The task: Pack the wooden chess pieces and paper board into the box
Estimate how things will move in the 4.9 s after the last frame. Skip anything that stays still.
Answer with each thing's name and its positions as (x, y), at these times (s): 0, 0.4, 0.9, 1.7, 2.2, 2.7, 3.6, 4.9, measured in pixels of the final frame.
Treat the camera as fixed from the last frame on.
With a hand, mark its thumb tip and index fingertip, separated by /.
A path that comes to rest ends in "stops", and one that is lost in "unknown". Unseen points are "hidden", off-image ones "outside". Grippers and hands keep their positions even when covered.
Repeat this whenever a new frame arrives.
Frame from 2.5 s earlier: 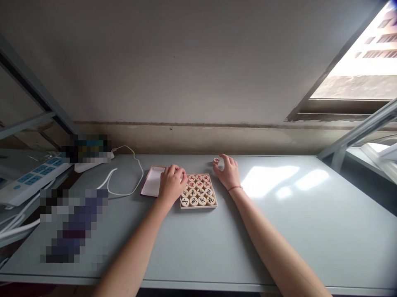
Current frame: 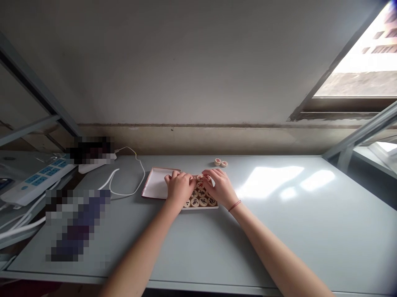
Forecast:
round wooden piece, red character: (198, 178) (207, 180) (210, 168) (226, 162) stops
round wooden piece, red character: hidden hidden hidden hidden hidden (207, 176) (226, 165) (231, 165)
round wooden piece, red character: hidden hidden hidden hidden hidden (198, 179) (192, 170) (236, 160)
left hand: (194, 178)/(193, 182) (197, 173)/(199, 174) (196, 173)/(198, 174) (193, 175)/(195, 178) (195, 176)/(194, 179) (199, 178)/(196, 183) (192, 171)/(189, 170) (199, 179)/(201, 171)
right hand: (205, 179)/(201, 176) (201, 180)/(198, 175) (210, 173)/(209, 165) (227, 166)/(227, 162) (225, 166)/(224, 162) (208, 174)/(207, 174) (225, 165)/(225, 161) (234, 161)/(234, 159)

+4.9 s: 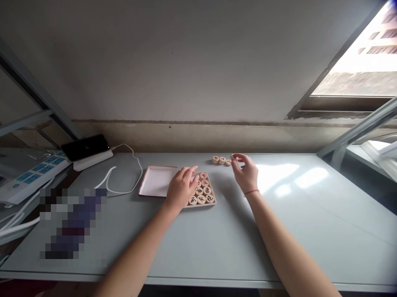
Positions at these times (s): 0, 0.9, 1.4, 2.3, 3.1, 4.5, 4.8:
round wooden piece, red character: hidden hidden hidden (200, 171) (183, 166) (217, 165) (218, 164)
left hand: (197, 177)/(199, 169) (194, 177)/(197, 172) (192, 177)/(191, 181) (205, 171)/(203, 172) (187, 170)/(182, 162) (180, 174)/(185, 174) (179, 174)/(185, 174)
right hand: (231, 158)/(232, 157) (230, 164)/(231, 162) (208, 169)/(207, 170) (212, 169)/(208, 166) (217, 170)/(216, 170) (217, 170)/(216, 167) (216, 168)/(216, 166)

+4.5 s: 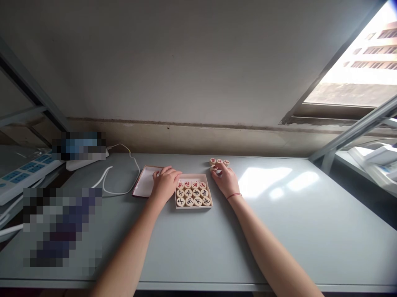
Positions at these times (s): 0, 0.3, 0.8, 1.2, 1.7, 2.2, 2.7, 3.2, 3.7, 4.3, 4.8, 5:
round wooden piece, red character: hidden hidden hidden hidden (180, 177) (201, 173) (224, 173) (221, 170) stops
round wooden piece, red character: hidden hidden hidden hidden (177, 174) (187, 175) (179, 169) (193, 177) (225, 166) stops
left hand: (177, 176)/(182, 176) (176, 176)/(182, 176) (178, 179)/(181, 181) (182, 184)/(182, 186) (181, 175)/(181, 174) (190, 173)/(189, 173) (184, 173)/(181, 164) (195, 181)/(196, 173) (194, 182)/(197, 173) (192, 182)/(197, 176) (185, 183)/(184, 189) (188, 184)/(187, 187)
right hand: (214, 172)/(214, 169) (214, 171)/(214, 169) (204, 174)/(202, 172) (201, 175)/(200, 177) (201, 177)/(200, 170) (202, 176)/(199, 173) (224, 172)/(224, 173) (201, 176)/(202, 172) (221, 168)/(222, 166) (221, 171)/(220, 167) (201, 176)/(201, 183) (201, 176)/(203, 184)

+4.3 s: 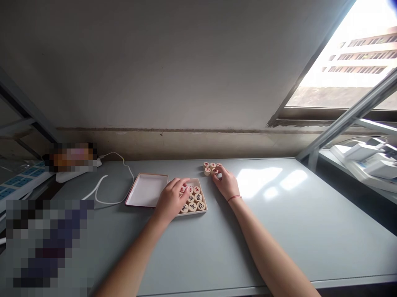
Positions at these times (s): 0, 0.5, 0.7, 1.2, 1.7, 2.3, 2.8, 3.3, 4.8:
round wooden piece, red character: hidden hidden hidden (195, 189) (222, 175) stops
round wooden piece, red character: hidden hidden hidden (186, 182) (179, 178) (197, 177) (221, 172) hidden hidden
left hand: (186, 187)/(190, 181) (179, 188)/(179, 194) (182, 190)/(181, 193) (187, 181)/(187, 183) (182, 182)/(181, 174) (191, 188)/(190, 175) (187, 188)/(192, 181) (183, 187)/(185, 191) (188, 191)/(187, 194)
right hand: (215, 175)/(214, 171) (195, 181)/(195, 187) (195, 180)/(197, 188) (188, 187)/(187, 182) (223, 174)/(223, 175) (197, 179)/(198, 176) (220, 174)/(222, 174) (209, 174)/(208, 175) (213, 172)/(211, 168)

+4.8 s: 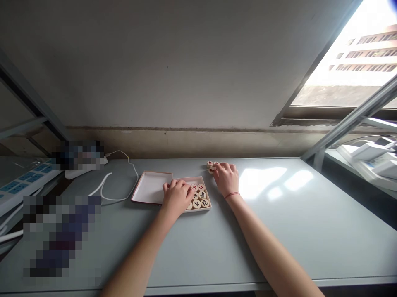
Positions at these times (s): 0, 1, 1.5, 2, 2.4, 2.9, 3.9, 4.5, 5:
round wooden piece, red character: hidden (209, 172) (233, 172) (233, 170) (229, 167) stops
round wooden piece, red character: (212, 167) (210, 168) (233, 168) (232, 167) (229, 164) stops
round wooden piece, red character: hidden hidden hidden hidden hidden hidden (201, 179) (226, 174) (225, 174)
round wooden piece, red character: hidden hidden hidden hidden hidden hidden (193, 179) (193, 180) (214, 169)
left hand: (192, 189)/(191, 192) (192, 189)/(191, 190) (192, 189)/(191, 192) (192, 190)/(191, 191) (192, 189)/(191, 191) (193, 187)/(193, 190) (194, 179)/(193, 180) (195, 182)/(194, 177) (192, 178)/(191, 175)
right hand: (216, 170)/(214, 167) (209, 174)/(207, 170) (232, 166)/(233, 165) (231, 168)/(231, 167) (232, 169)/(230, 164) (215, 173)/(211, 174) (199, 185)/(195, 175) (227, 175)/(228, 171) (214, 172)/(210, 169)

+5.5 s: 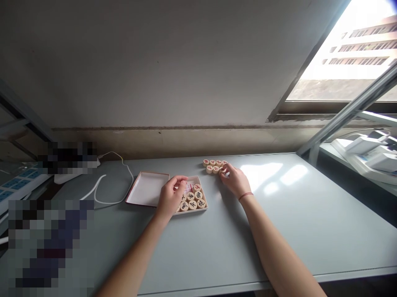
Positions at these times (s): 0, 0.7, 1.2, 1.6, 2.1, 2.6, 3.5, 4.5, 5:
round wooden piece, red character: hidden hidden (196, 181) (226, 172) stops
round wooden piece, red character: hidden hidden (188, 183) (183, 181) (191, 185) (231, 165) (228, 169) stops
round wooden piece, black character: hidden hidden hidden hidden hidden hidden (175, 201) (175, 197) (181, 183)
left hand: (184, 181)/(188, 181) (198, 188)/(194, 191) (191, 182)/(191, 181) (184, 181)/(185, 176) (194, 187)/(194, 176) (193, 188)/(195, 181) (174, 184)/(177, 190) (178, 196)/(178, 196) (182, 183)/(183, 180)
right hand: (223, 174)/(222, 171) (196, 181)/(197, 185) (197, 187)/(193, 181) (223, 171)/(226, 172) (196, 184)/(196, 184) (228, 166)/(229, 164) (200, 178)/(197, 180) (192, 184)/(189, 185) (185, 193)/(182, 181)

